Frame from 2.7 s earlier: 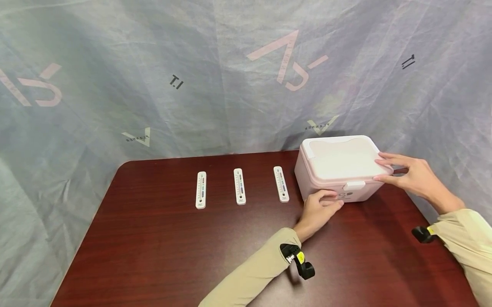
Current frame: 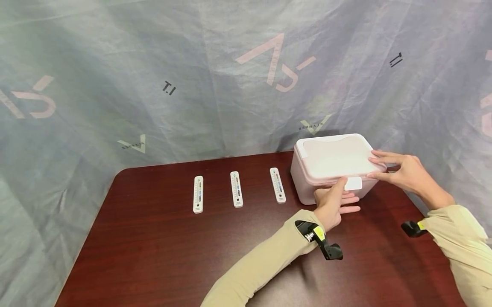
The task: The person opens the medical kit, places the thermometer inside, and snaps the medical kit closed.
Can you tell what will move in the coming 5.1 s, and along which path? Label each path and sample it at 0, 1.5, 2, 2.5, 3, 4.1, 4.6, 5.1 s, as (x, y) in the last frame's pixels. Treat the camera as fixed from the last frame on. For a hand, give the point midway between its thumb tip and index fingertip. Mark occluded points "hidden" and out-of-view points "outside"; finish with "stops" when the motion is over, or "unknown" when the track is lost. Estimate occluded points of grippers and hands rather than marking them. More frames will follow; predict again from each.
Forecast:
left hand: (349, 182) (347, 195) (345, 197) (344, 197) (342, 198) (322, 193) (313, 184) (316, 177)

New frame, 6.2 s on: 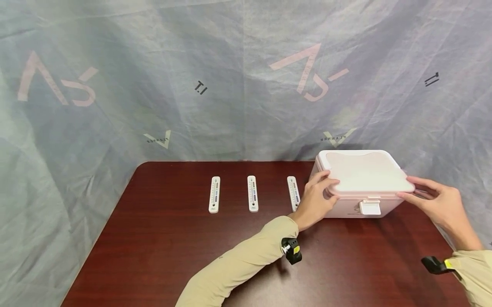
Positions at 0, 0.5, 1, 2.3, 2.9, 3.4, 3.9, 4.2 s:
left hand: (340, 189) (341, 186) (342, 184) (343, 177) (345, 173) (345, 170) (346, 165) (346, 161)
right hand: (406, 187) (409, 184) (411, 182) (415, 176) (416, 173) (417, 170) (418, 165) (420, 161)

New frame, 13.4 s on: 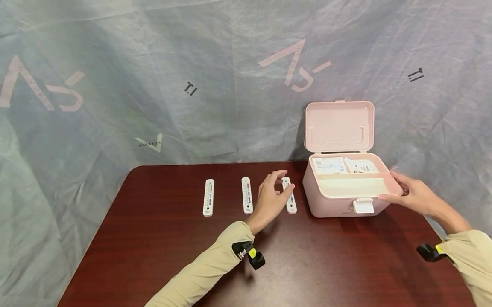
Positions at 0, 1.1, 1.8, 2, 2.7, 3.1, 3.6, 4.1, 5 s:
left hand: (291, 178) (291, 191) (297, 199) (296, 198) (292, 200) (292, 201) (290, 203) (284, 201) (281, 199)

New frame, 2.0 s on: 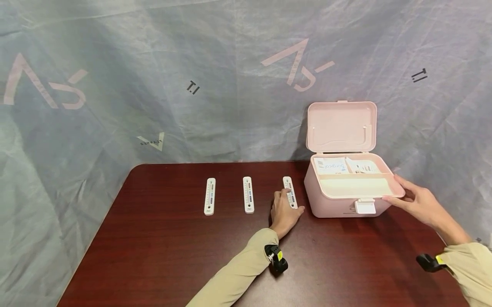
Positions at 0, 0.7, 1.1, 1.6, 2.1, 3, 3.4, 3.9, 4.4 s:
left hand: (298, 198) (293, 199) (293, 201) (291, 203) (285, 200) stops

